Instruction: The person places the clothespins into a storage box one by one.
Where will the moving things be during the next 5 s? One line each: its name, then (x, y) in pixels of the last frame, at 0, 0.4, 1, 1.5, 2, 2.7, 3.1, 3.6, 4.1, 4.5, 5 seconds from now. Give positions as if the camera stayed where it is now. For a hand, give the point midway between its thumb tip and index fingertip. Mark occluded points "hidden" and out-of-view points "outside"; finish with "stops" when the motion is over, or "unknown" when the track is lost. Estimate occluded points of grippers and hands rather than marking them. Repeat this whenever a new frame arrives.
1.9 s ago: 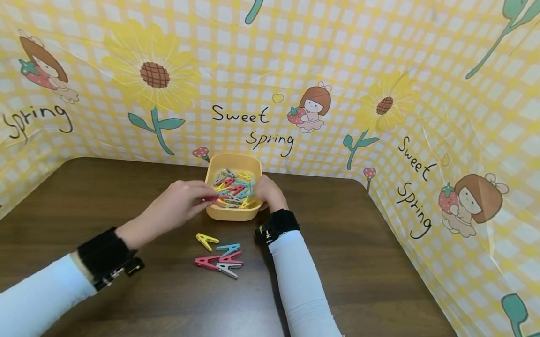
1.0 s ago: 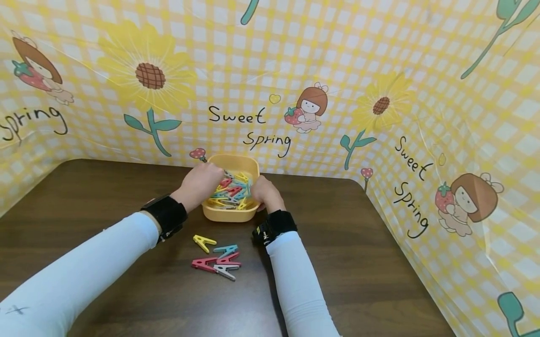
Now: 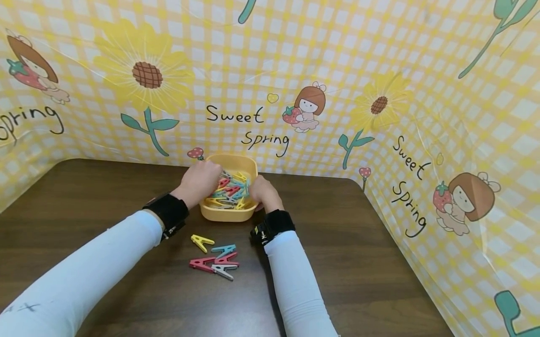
yellow clothespin: (201, 242) (201, 242) (201, 242) (201, 242) (201, 242) (206, 243) (207, 243) (208, 236) (218, 189) (217, 197) (215, 200)
left hand: (208, 179) (214, 172) (200, 160) (209, 209) (197, 241) (200, 249) (202, 248) (206, 240) (214, 191) (211, 197) (211, 200)

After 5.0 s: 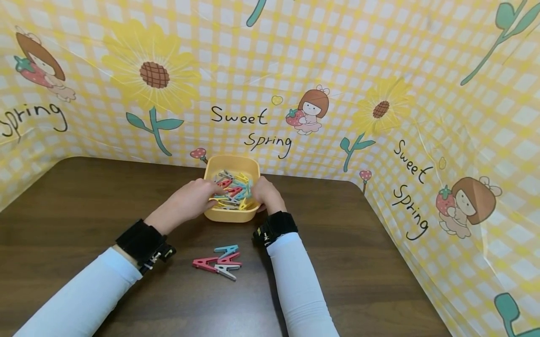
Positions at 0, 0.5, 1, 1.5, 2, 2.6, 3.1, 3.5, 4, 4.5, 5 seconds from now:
light blue clothespin: (227, 250) (227, 250) (227, 250) (227, 250) (227, 250) (224, 243) (220, 243) (218, 243) (223, 238) (228, 234) (228, 172)
left hand: (214, 200) (214, 199) (217, 199) (225, 225) (227, 243) (223, 244) (214, 246) (208, 246) (210, 241) (215, 236) (218, 175)

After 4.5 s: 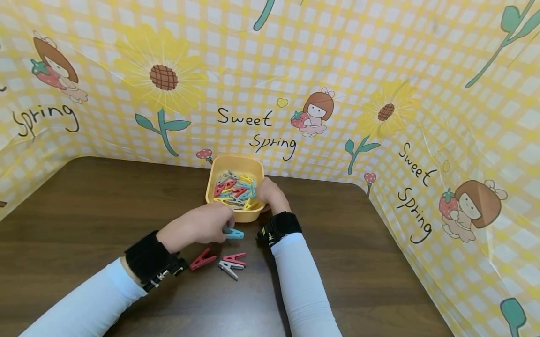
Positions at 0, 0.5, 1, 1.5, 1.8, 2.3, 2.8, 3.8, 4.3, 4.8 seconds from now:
light blue clothespin: (233, 233) (234, 173) hidden hidden hidden hidden hidden hidden hidden hidden
left hand: (221, 236) (224, 176) (217, 164) (219, 165) (217, 165) (219, 158) (213, 163) (195, 243) (201, 260) (201, 259)

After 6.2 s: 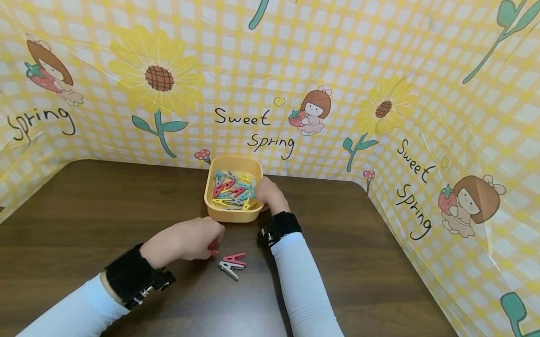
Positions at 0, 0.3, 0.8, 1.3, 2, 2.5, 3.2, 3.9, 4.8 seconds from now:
red clothespin: (213, 249) (215, 246) (235, 192) (230, 168) (232, 179) (226, 182) stops
left hand: (206, 251) (208, 249) (230, 196) (222, 171) (220, 179) (221, 159) (209, 181) (208, 186) (208, 186)
right hand: (251, 186) (252, 186) (251, 187) (250, 187) (250, 187) (251, 186) (251, 185) (251, 187) (228, 197)

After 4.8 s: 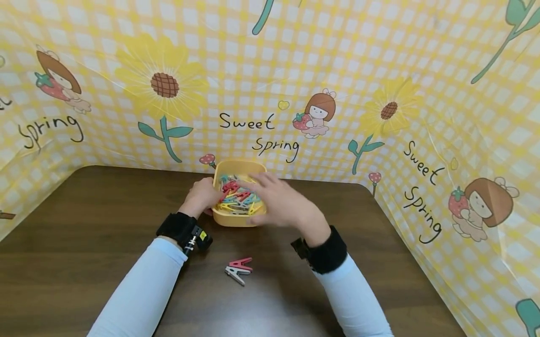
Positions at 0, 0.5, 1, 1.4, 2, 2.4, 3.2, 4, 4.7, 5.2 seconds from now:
red clothespin: (240, 264) (240, 264) (241, 260) (240, 259) (245, 256) (244, 256) (253, 178) (246, 177) stops
right hand: (234, 201) (237, 256) (238, 256) (238, 260) (245, 257) (244, 257) (250, 183) (238, 174) (241, 163) (243, 183)

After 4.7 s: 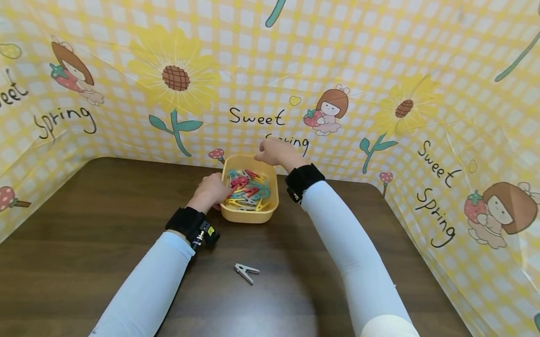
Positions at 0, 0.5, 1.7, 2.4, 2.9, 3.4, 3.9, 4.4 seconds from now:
white clothespin: (246, 271) (246, 271) (243, 271) (245, 269) (245, 269) (244, 268) (241, 269) (257, 159)
right hand: (250, 159) (252, 180) (238, 268) (242, 265) (243, 267) (244, 267) (240, 265) (251, 164)

